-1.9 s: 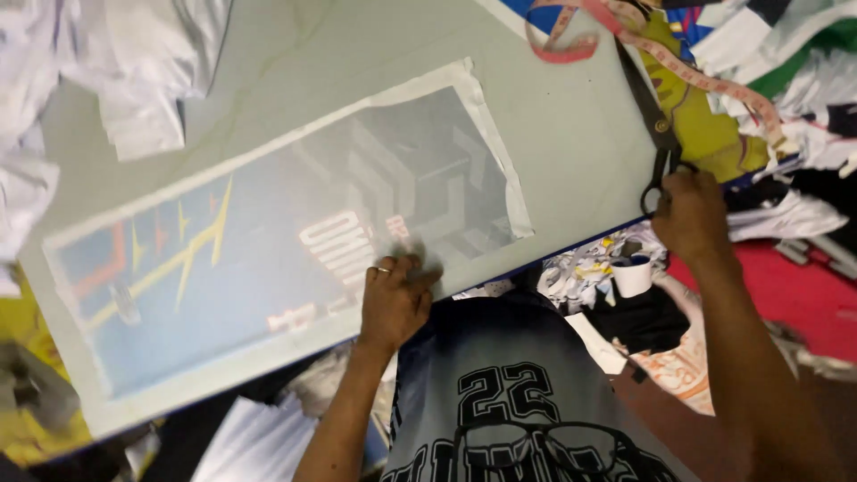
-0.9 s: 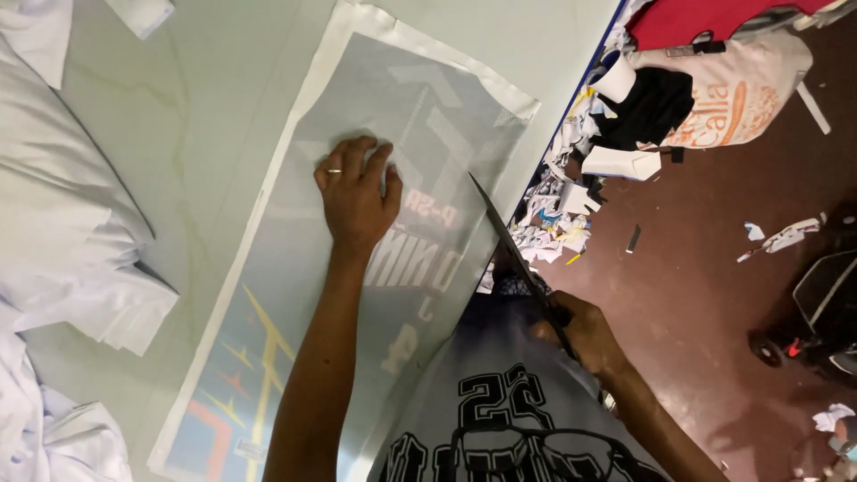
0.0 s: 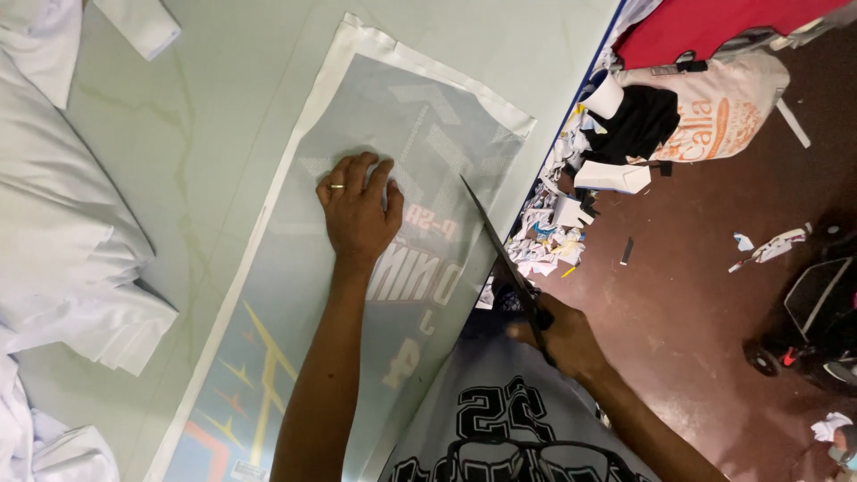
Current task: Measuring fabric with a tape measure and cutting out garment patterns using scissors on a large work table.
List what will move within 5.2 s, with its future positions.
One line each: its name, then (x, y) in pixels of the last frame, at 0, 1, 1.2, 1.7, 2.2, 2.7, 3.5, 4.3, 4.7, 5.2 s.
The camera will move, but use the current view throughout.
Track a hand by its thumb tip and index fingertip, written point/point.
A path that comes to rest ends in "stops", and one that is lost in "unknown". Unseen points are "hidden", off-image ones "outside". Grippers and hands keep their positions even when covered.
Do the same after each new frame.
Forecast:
large black tailor scissors: (510, 268) (468, 231) (462, 215) (449, 192) (444, 189) (451, 179) (575, 175) (574, 94) (547, 101) (549, 54)
printed jersey fabric panel: (315, 288) (315, 288) (315, 288) (315, 288) (315, 288) (315, 288) (325, 319) (350, 316) stops
small curved gray fabric offcut: hidden hidden hidden hidden hidden hidden (499, 136) (499, 136) (499, 136) (500, 86)
left hand: (388, 179)/(390, 164) (388, 179)/(391, 162) (389, 180)/(390, 163) (388, 181)/(389, 161) (386, 179)/(388, 161) (388, 177)/(389, 161) (397, 127)/(392, 104) (526, 197)/(513, 187) (468, 129)/(455, 91) (472, 131)/(469, 92)
right hand: (507, 329)/(535, 325) (442, 273)/(468, 291) (436, 251)/(458, 277) (417, 219)/(429, 256) (416, 211)/(424, 251) (427, 200)/(436, 238) (612, 211)/(613, 226) (623, 98)/(642, 115) (598, 137)/(606, 129) (606, 93)/(617, 71)

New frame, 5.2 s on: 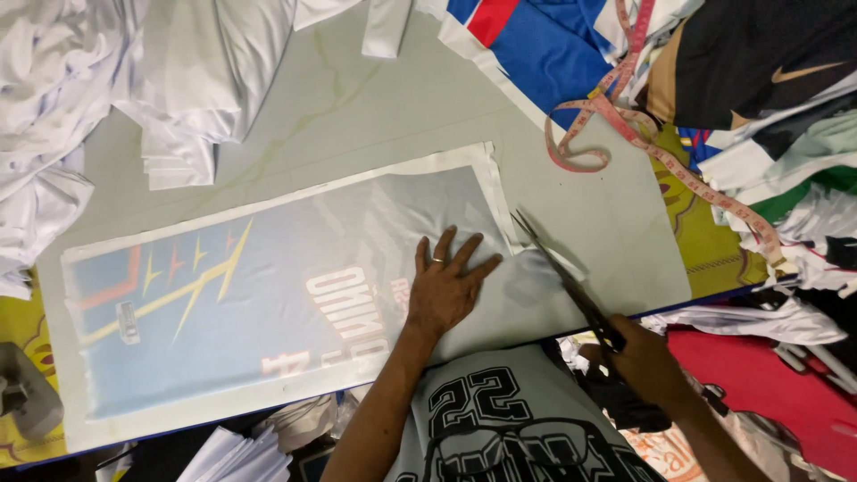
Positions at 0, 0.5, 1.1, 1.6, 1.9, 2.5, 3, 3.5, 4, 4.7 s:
large black tailor scissors: (573, 288) (561, 335) (569, 338) (606, 328) (567, 341) (537, 304) (524, 281) (516, 267) (517, 274) (519, 257)
small curved gray fabric offcut: (536, 270) (554, 266) (554, 255) (562, 252) (557, 247) stops
left hand: (479, 278)/(499, 257) (465, 296)/(464, 256) (474, 262)/(466, 216) stops
right hand: (579, 350)/(603, 344) (590, 399)/(598, 389) (609, 378)/(621, 399) (623, 396)/(625, 369) (606, 369)/(606, 382) (540, 357)/(546, 347) (526, 333)/(544, 336) (502, 316)/(533, 329) (509, 313)/(537, 330) (511, 305)/(540, 320)

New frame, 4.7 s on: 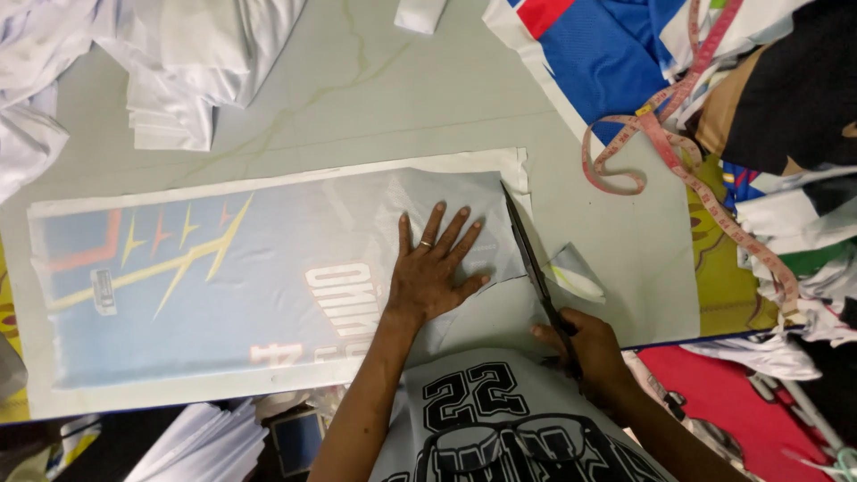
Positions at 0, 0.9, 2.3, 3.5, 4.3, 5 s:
large black tailor scissors: (538, 277) (594, 217) (607, 218) (570, 179) (536, 188) (516, 200)
left hand: (490, 278)/(481, 222) (520, 298)/(514, 264) (522, 294)/(517, 262) stops
right hand: (523, 326)/(551, 345) (644, 257)/(658, 242) (656, 261)/(670, 247) (635, 199)/(614, 186) (596, 222)/(601, 182) (556, 236)/(578, 210)

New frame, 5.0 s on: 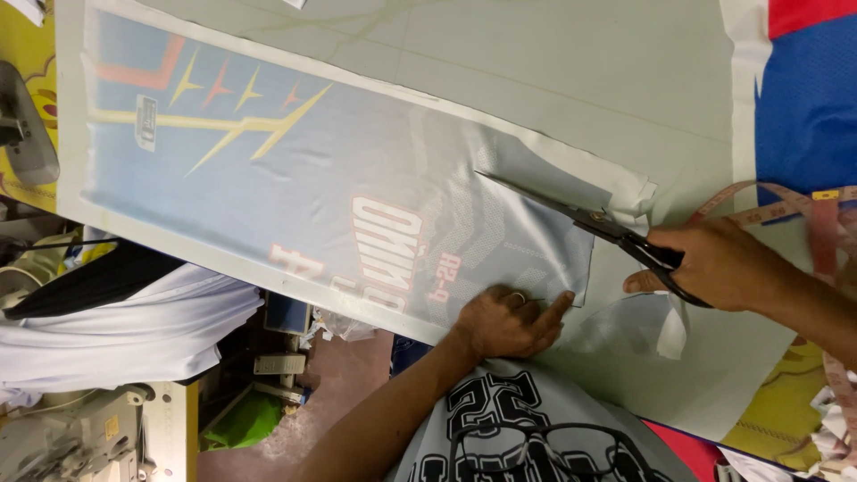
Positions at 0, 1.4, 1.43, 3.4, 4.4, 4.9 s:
large black tailor scissors: (603, 225) (480, 216) (481, 217) (665, 303) stops
pink tape measure: (820, 221) (820, 221) (820, 221) (843, 283) (678, 300) (670, 290)
printed jersey fabric panel: (332, 187) (332, 187) (332, 187) (309, 165) (299, 183) (299, 183)
left hand: (559, 323)/(569, 292) (426, 170)/(424, 129) (426, 171)/(424, 128) (130, 136)/(73, 110) (450, 167)/(433, 153) (444, 174)/(441, 154)
right hand: (627, 290)/(668, 274) (448, 264)/(489, 285) (448, 264)/(487, 286) (801, 271)/(834, 236) (471, 241)/(469, 229) (473, 238)/(470, 227)

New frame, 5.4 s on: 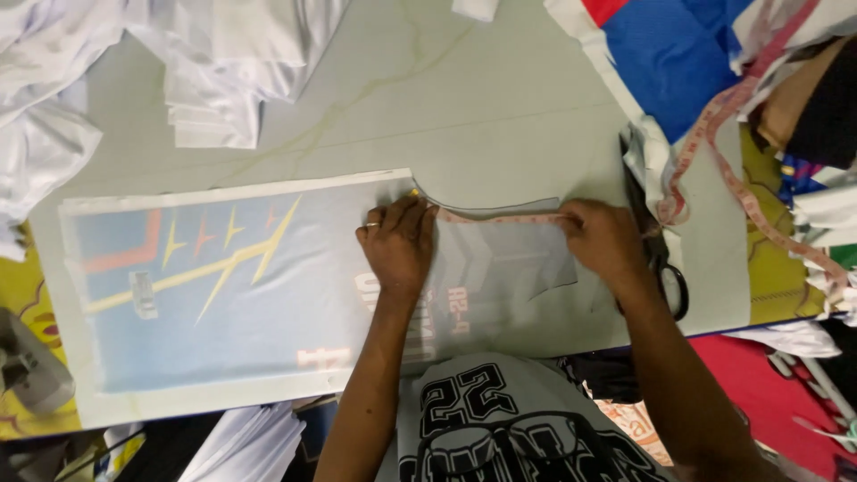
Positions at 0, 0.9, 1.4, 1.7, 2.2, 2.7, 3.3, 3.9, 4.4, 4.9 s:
large black tailor scissors: (648, 228) (648, 228) (648, 228) (648, 228) (648, 228) (648, 228) (648, 228) (648, 228) (655, 237) (612, 217)
pink tape measure: (669, 194) (668, 213) (575, 317) (567, 321) (551, 322) (560, 315) (571, 308) (703, 196) (691, 155) (691, 155)
left hand: (434, 208)/(424, 204) (427, 209)/(421, 202) (388, 222)/(392, 222) (403, 214)/(398, 207) (407, 217)/(405, 205) (408, 218)/(406, 203) (410, 217)/(406, 204) (406, 218)/(400, 198) (385, 230)/(366, 204) (391, 230)/(364, 205)
right hand: (562, 222)/(558, 211) (578, 222)/(578, 223) (476, 377)/(474, 354) (443, 383)/(446, 357) (427, 377)/(437, 369) (426, 376)/(433, 379) (425, 376)/(435, 367) (765, 248)/(765, 268) (650, 298)/(674, 316) (678, 270)/(673, 232)

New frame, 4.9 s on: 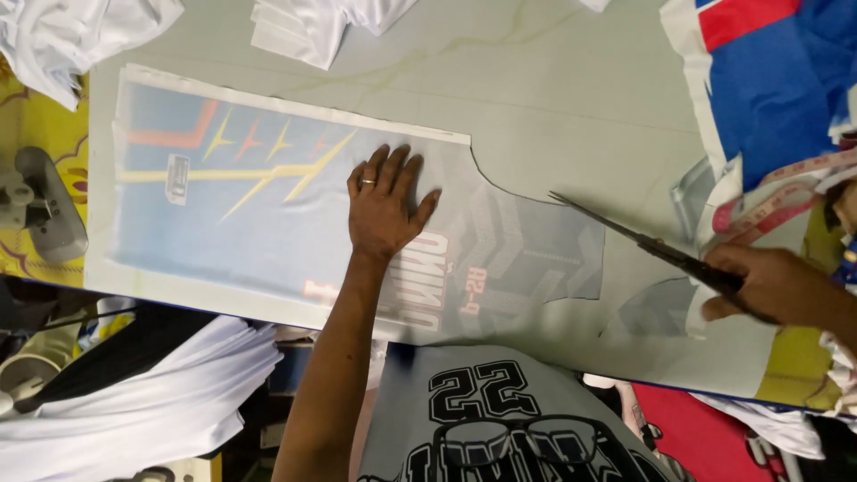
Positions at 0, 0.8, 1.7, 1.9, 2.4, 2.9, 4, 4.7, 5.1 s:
large black tailor scissors: (656, 246) (612, 209) (599, 222) (599, 224) (575, 230) (531, 229) (481, 214) (657, 217) (657, 216)
pink tape measure: (763, 204) (763, 204) (763, 204) (763, 204) (763, 204) (763, 204) (763, 204) (763, 204) (774, 189)
right hand: (704, 318)/(709, 281) (668, 266)/(668, 220) (639, 280)/(653, 244) (637, 278)/(662, 259) (596, 287)/(640, 266) (535, 287)/(571, 282) (484, 262)/(482, 273) (601, 257)/(608, 256) (747, 197)/(754, 199)

